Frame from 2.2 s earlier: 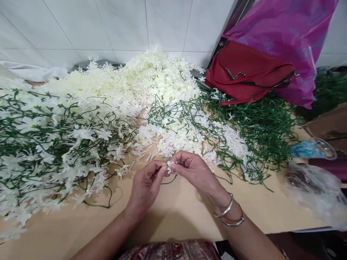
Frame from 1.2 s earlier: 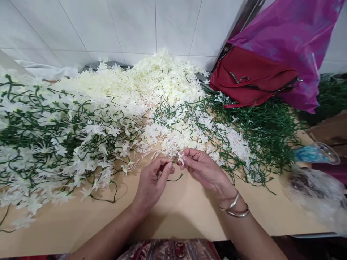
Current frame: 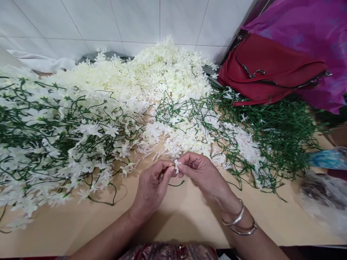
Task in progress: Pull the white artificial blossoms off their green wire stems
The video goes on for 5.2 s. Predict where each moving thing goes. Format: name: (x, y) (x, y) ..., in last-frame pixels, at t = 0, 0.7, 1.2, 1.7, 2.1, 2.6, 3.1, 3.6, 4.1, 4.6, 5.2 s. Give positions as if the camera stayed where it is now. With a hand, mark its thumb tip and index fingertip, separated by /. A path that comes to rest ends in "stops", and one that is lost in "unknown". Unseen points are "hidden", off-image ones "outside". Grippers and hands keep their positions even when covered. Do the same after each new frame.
green wire stem: (176, 185) (175, 184) (174, 186) (175, 186) (176, 187) (174, 186) (173, 185) (174, 189) (176, 191) (175, 191) (155, 173)
white artificial blossom: (177, 166) (180, 163) (179, 166) (181, 165) (179, 166) (176, 167) (176, 167) (178, 169) (179, 170) (177, 172) (161, 182)
left hand: (173, 168)/(175, 172) (173, 168)/(175, 169) (173, 167)/(175, 169) (172, 166)/(174, 168) (173, 167)/(174, 167) (172, 167)/(173, 170) (173, 169)/(174, 172) (174, 169)/(175, 173) (174, 168)/(177, 170) (176, 169)/(178, 173) (151, 153)/(149, 151)
right hand: (176, 165)/(178, 167) (179, 164)/(181, 165) (179, 165)/(181, 165) (181, 164)/(181, 163) (179, 166)/(180, 164) (175, 167)/(178, 165) (175, 167)/(179, 169) (177, 170)/(181, 169) (181, 168)/(180, 163) (178, 169)/(182, 170) (157, 187)/(162, 182)

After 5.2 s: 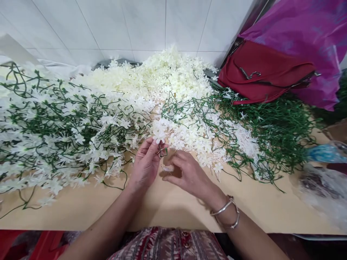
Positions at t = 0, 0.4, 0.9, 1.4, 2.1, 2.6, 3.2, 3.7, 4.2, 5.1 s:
green wire stem: (163, 152) (171, 169) (173, 179) stops
white artificial blossom: (167, 168) (180, 154) (179, 173) stops
left hand: (159, 141)/(157, 141) (173, 154)/(175, 156) (159, 144)/(162, 143) (156, 134)/(157, 133) (179, 147)/(177, 144) (183, 153)/(185, 146) (181, 151)/(183, 147) (180, 154)/(180, 147) (180, 153)/(183, 154) (180, 152)/(184, 152)
right hand: (163, 175)/(167, 170) (184, 152)/(183, 155) (191, 146)/(189, 148) (191, 148)/(190, 150) (190, 149)/(190, 150) (187, 149)/(190, 144) (185, 150)/(190, 140) (186, 149)/(182, 149) (185, 149)/(188, 149) (183, 150)/(183, 143)

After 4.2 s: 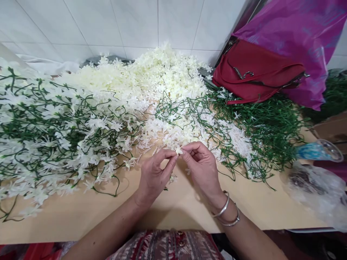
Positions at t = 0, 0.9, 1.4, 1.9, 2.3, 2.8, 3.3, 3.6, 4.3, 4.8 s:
green wire stem: (166, 188) (166, 188) (165, 183) (164, 178) (162, 175) (162, 174) (162, 174) (160, 173) (158, 171) hidden
white artificial blossom: (173, 178) (173, 178) (173, 178) (176, 176) (174, 176) (173, 175) (173, 175) (172, 175) (170, 172) hidden
white artificial blossom: (178, 151) (178, 150) (190, 146) (178, 159) (173, 164) (174, 164) (171, 166) (169, 165) (165, 163) hidden
left hand: (175, 156)/(178, 157) (175, 154)/(179, 154) (165, 191)/(167, 188) (169, 169)/(167, 169) (166, 165)/(167, 164) (166, 165)/(167, 164) (167, 165)/(168, 167) (166, 164)/(167, 167) (164, 162)/(165, 165) (78, 150)/(8, 126)
right hand: (180, 151)/(182, 151) (177, 152)/(178, 145) (189, 146)/(191, 146) (177, 159)/(177, 156) (172, 163)/(173, 162) (172, 163)/(174, 163) (169, 164)/(172, 166) (166, 163)/(169, 164) (164, 160)/(167, 162) (191, 149)/(190, 149)

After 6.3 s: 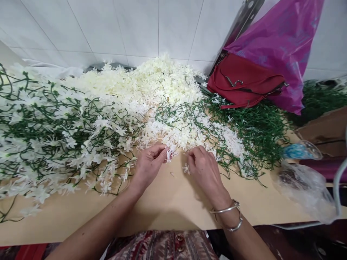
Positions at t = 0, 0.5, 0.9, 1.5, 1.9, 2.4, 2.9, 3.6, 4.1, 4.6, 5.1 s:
white artificial blossom: (169, 152) (166, 147) (173, 151) (175, 153) (175, 151) (181, 151) (182, 155) (198, 151) (191, 153) (180, 140) (181, 146)
green wire stem: hidden hidden hidden hidden hidden hidden hidden hidden (176, 122) (170, 151) (170, 151)
left hand: (169, 149)/(171, 155) (163, 148)/(163, 154) (167, 154)/(170, 155) (171, 155)/(173, 158) (173, 157)/(173, 161) (171, 153)/(173, 151) (164, 141)/(168, 137) (177, 147)/(183, 141) (174, 127)/(175, 126) (170, 147)/(168, 148) (172, 151)/(172, 153)
right hand: (192, 155)/(188, 159) (191, 153)/(186, 157) (177, 153)/(178, 156) (176, 155)/(181, 157) (176, 154)/(179, 145) (183, 151)/(182, 153) (183, 151)/(183, 153) (200, 150)/(201, 150) (192, 152)/(192, 153) (180, 139)/(180, 141) (180, 143)/(180, 143)

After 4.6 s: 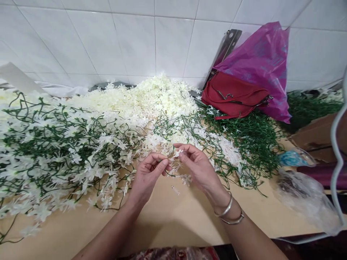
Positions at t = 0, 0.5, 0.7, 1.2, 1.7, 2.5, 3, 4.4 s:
white artificial blossom: (178, 152) (179, 158) (180, 159) (176, 164) (174, 166) (170, 168) (171, 160) hidden
green wire stem: (169, 163) (169, 164) (168, 164) (163, 169) (162, 170) (160, 171) (171, 176) (162, 185)
left hand: (168, 160)/(167, 161) (171, 164)/(171, 165) (170, 164)/(170, 166) (170, 168)/(172, 167) (171, 168)/(171, 170) (169, 167)/(170, 169) (166, 161)/(166, 165) (162, 149)/(165, 149)
right hand: (178, 152)/(178, 153) (178, 156)/(178, 155) (179, 156)/(178, 156) (176, 162)/(177, 163) (173, 165)/(176, 166) (169, 165)/(172, 167) (177, 162)/(179, 160) (184, 160)/(183, 161)

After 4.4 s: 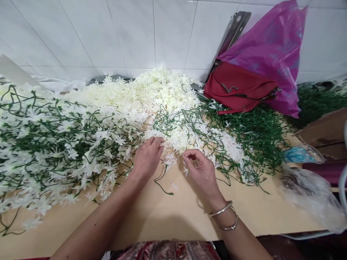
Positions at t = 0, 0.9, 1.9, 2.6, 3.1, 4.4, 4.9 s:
white artificial blossom: hidden hidden hidden (139, 207) (168, 200) (165, 203) (163, 202)
green wire stem: (161, 181) (161, 181) (165, 171) (149, 184) (166, 183) (164, 187) (164, 186)
white artificial blossom: hidden (184, 153) (193, 152) (170, 170) (178, 163) (173, 167) (176, 165)
left hand: (162, 145)/(164, 144) (185, 154)/(183, 156) (171, 193)/(171, 197) (159, 156)/(158, 155) (168, 166)/(169, 166) (168, 169)/(170, 171) (170, 168)/(171, 166)
right hand: (184, 156)/(183, 157) (188, 154)/(185, 155) (192, 152)/(194, 152) (169, 169)/(171, 170) (177, 161)/(178, 162) (170, 166)/(172, 170) (174, 165)/(175, 165)

